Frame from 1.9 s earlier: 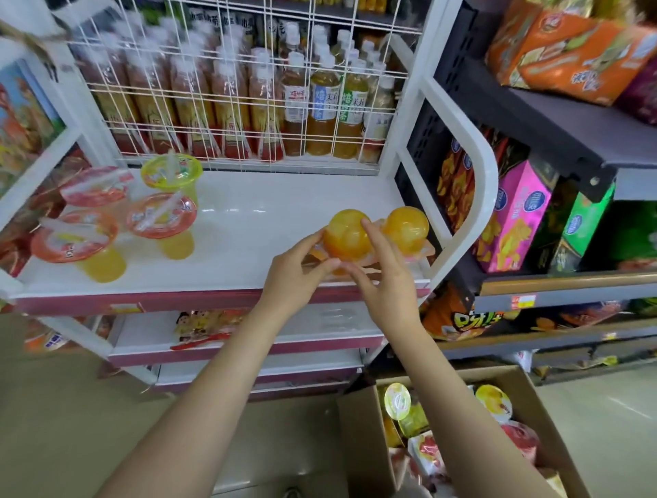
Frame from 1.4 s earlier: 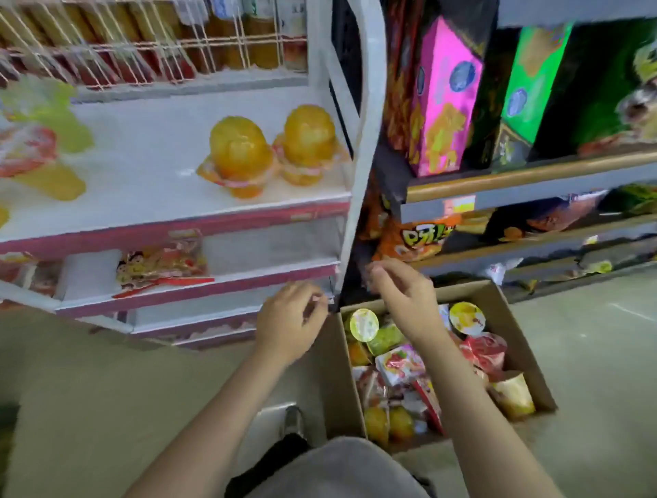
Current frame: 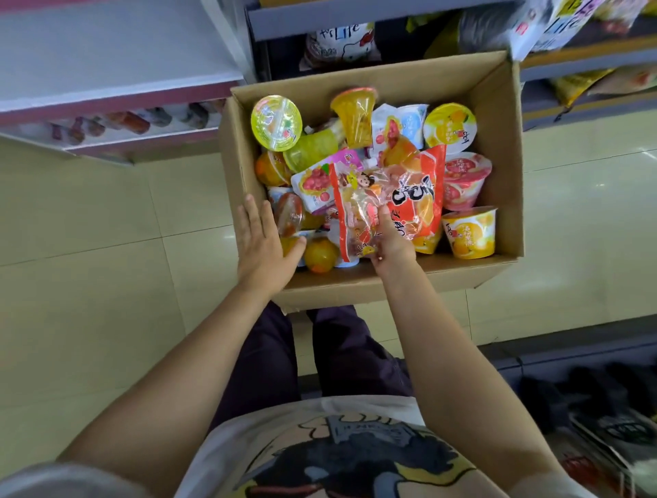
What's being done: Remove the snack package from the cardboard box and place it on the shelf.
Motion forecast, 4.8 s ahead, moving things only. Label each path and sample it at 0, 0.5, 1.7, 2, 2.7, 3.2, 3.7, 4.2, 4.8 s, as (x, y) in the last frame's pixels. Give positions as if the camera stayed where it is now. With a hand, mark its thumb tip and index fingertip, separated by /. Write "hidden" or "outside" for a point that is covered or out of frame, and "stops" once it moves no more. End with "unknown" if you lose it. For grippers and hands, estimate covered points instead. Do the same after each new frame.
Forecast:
red-orange jelly snack bag: (388, 202) (378, 202) (295, 208) (292, 210) (298, 217) (202, 215) outside outside outside
red and clear jelly snack bag: hidden hidden (377, 192) (377, 193) (443, 142) outside outside outside outside
left hand: (303, 234)/(261, 200) (379, 187)/(345, 177) (301, 207)/(277, 197) (301, 205)/(268, 194) (311, 181)/(259, 170) (208, 81)/(192, 102) (62, 62)/(91, 17) outside outside
right hand: (379, 197)/(379, 229) (371, 219)/(393, 193) (382, 181)/(387, 184) (385, 192)/(392, 200) (471, 117)/(498, 136) (492, 13)/(463, 20) (320, 18)/outside outside outside

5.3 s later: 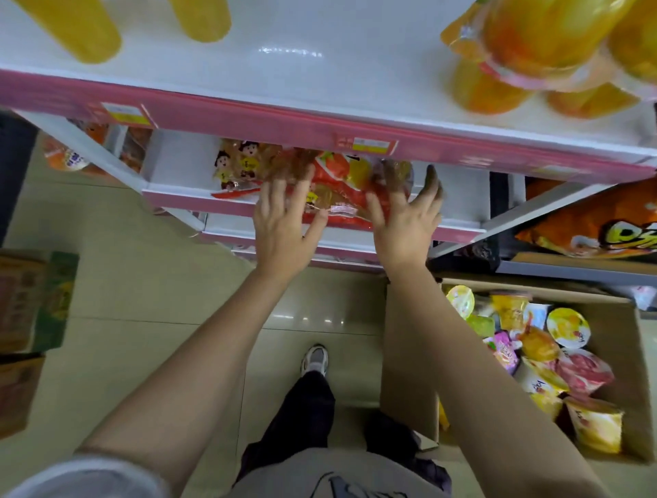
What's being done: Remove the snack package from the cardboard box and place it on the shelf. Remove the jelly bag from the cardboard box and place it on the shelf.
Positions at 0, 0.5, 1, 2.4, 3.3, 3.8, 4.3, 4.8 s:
red-orange jelly snack bag: (328, 208) (314, 194) (311, 183) stops
red and clear jelly snack bag: (354, 180) (324, 168) (333, 160) stops
pink jelly pouch: hidden hidden hidden (545, 383) (482, 375) (470, 380) (531, 402) (480, 366)
pink jelly pouch: (503, 351) (503, 351) (503, 351) (503, 351) (505, 358) (490, 351) (583, 407) (497, 353)
left hand: (325, 207)/(306, 167) (311, 197)/(298, 154) (361, 268)/(358, 234) (537, 382)/(496, 368) (498, 376)/(466, 358) (475, 379)/(458, 365) (545, 384)/(506, 370) (500, 351)/(493, 338)
right hand: (369, 193)/(390, 170) (325, 201)/(351, 157) (389, 264)/(396, 239) (561, 384)/(561, 386) (517, 371)/(503, 376) (487, 353)/(487, 356) (591, 396)/(577, 395) (515, 370)/(483, 345)

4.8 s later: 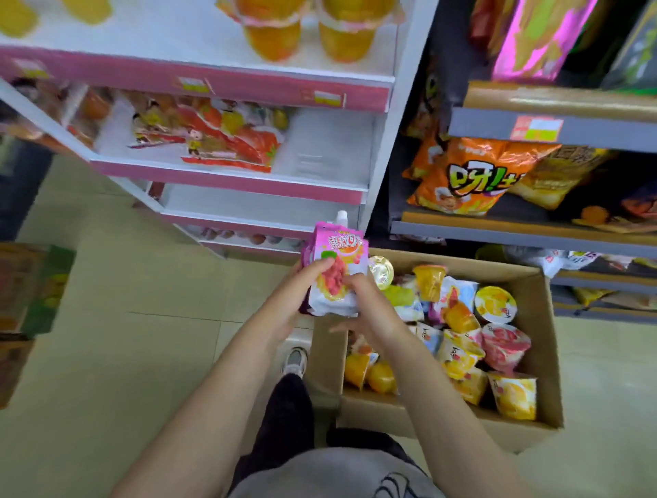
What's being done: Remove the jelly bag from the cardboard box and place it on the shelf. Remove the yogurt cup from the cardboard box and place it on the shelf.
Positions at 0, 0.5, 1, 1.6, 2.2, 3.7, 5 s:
pink jelly pouch: (311, 272) (290, 160) (303, 163) (308, 160) stops
pink jelly pouch: (337, 269) (303, 149) (306, 131) stops
yellow yogurt cup: (459, 354) (459, 354) (459, 354) (459, 354) (457, 343) (444, 378) (412, 328)
yellow yogurt cup: (513, 395) (513, 395) (513, 395) (513, 395) (513, 395) (512, 384) (458, 278)
left hand: (334, 264)/(340, 261) (293, 172)/(288, 150) (287, 186)/(288, 157) (298, 205)/(293, 186) (381, 341)/(353, 315) (468, 373)/(448, 359) (448, 323)/(417, 290)
right hand: (339, 275)/(330, 265) (304, 166)/(315, 151) (306, 188)/(315, 163) (329, 208)/(334, 194) (442, 341)/(469, 338) (496, 385)/(534, 378) (451, 278)/(448, 275)

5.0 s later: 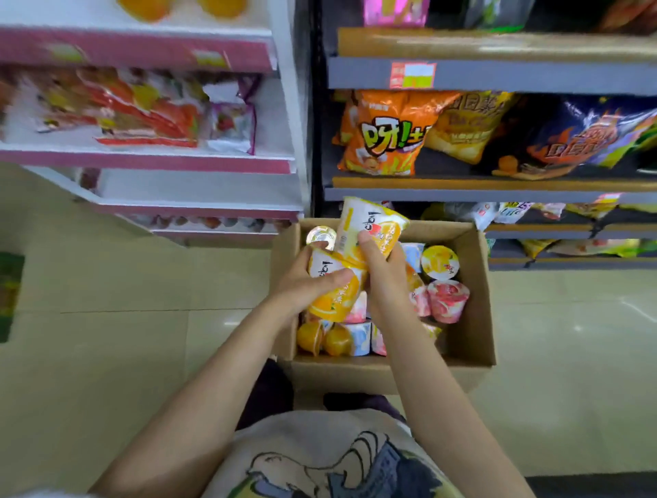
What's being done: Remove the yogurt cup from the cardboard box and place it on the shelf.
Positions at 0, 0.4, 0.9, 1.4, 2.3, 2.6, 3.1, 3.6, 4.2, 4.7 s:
yellow yogurt cup: (335, 285) (117, 151) outside outside outside outside outside stops
yellow yogurt cup: (369, 232) (123, 12) outside outside outside outside outside stops
left hand: (351, 273)/(336, 249) (94, 96)/(115, 76) outside outside outside outside outside (287, 215)/(288, 209) (323, 314)/(308, 285) (322, 314)/(293, 285)
right hand: (356, 232)/(364, 232) (81, 50)/(160, 40) outside outside outside outside outside (325, 221)/(341, 212) (352, 310)/(367, 292) (340, 302)/(356, 307)

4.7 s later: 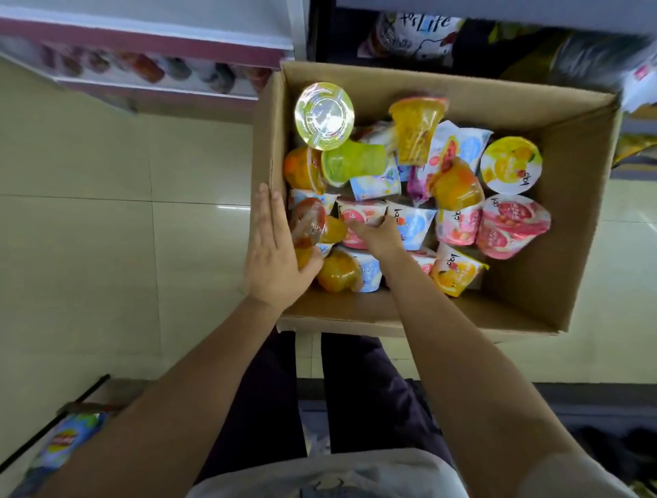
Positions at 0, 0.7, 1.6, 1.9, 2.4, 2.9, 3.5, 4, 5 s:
pink yogurt cup: (359, 222) (374, 222) (467, 256) (460, 242) (437, 241) (342, 300) hidden hidden hidden
pink yogurt cup: (511, 225) (511, 225) (524, 229) (512, 221) (496, 234) (436, 215) hidden hidden hidden
left hand: (318, 245)/(271, 194) (322, 248)/(284, 193) (474, 238)/(461, 235) (467, 224)/(455, 223) (459, 223)/(425, 216) (396, 320)/(353, 211) unknown
right hand: (347, 220)/(371, 229) (357, 204)/(371, 207) (497, 241)/(525, 244) (485, 230)/(521, 235) (478, 221)/(500, 222) (435, 195)/(435, 169) unknown

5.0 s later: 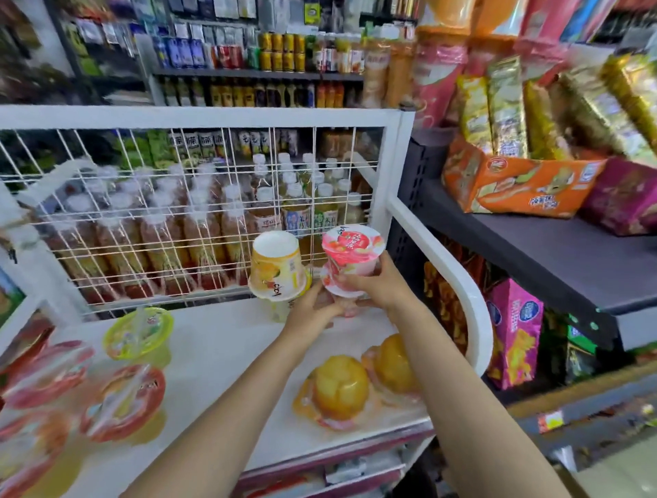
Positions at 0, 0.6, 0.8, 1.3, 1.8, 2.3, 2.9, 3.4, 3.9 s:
pink yogurt cup: (344, 291) (352, 306) stops
left hand: (350, 303)/(343, 279) (337, 325)/(342, 308) outside/(390, 480) outside outside outside outside outside outside
right hand: (336, 278)/(356, 248) (385, 340)/(388, 308) (458, 497)/(452, 458) outside outside outside outside outside outside

